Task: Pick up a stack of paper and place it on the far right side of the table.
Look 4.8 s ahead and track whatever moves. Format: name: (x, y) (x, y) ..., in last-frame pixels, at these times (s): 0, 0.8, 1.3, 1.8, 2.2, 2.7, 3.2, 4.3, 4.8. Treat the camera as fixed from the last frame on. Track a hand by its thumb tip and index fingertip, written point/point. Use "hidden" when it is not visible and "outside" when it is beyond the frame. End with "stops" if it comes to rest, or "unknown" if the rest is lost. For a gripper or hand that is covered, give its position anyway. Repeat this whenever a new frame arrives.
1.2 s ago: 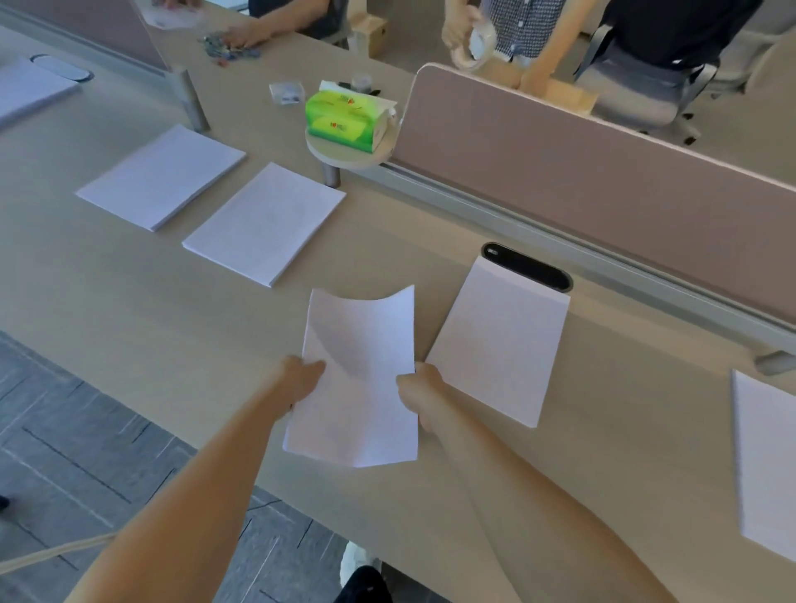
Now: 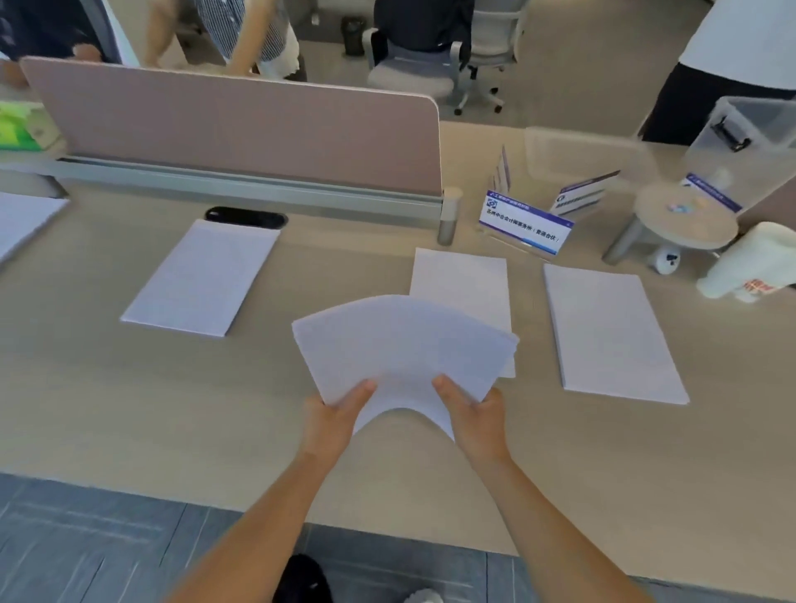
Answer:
stack of white paper: (404, 354) (581, 311) outside outside outside outside outside outside outside
left hand: (372, 383)/(362, 377) (529, 318)/(519, 330) (767, 388)/(749, 398) outside outside outside outside outside outside
right hand: (436, 382)/(437, 375) (619, 324)/(624, 339) outside outside outside outside outside outside outside

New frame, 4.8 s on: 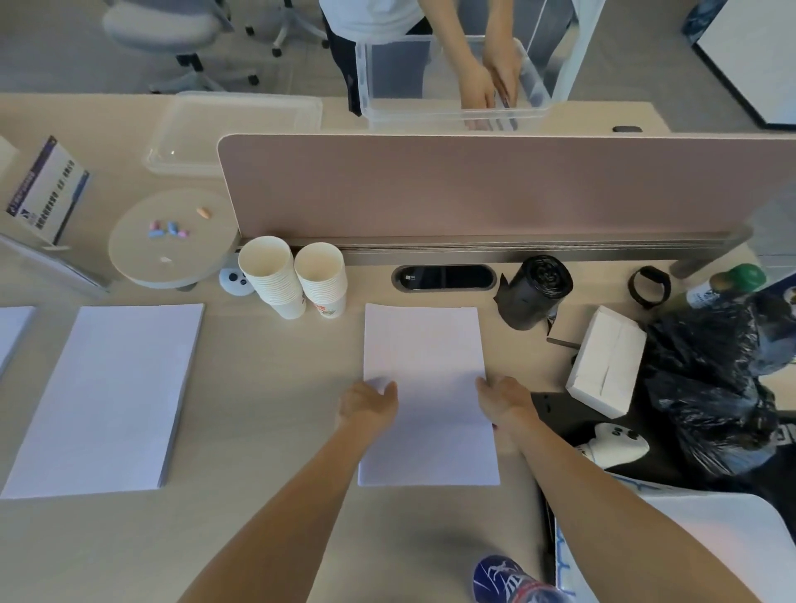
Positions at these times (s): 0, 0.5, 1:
stack of white paper: (427, 393) (427, 400) (421, 408)
left hand: (388, 380)/(366, 392) (378, 390)/(359, 403) (359, 421)/(352, 426)
right hand: (481, 376)/(488, 398) (483, 376)/(497, 400) (478, 412)/(486, 437)

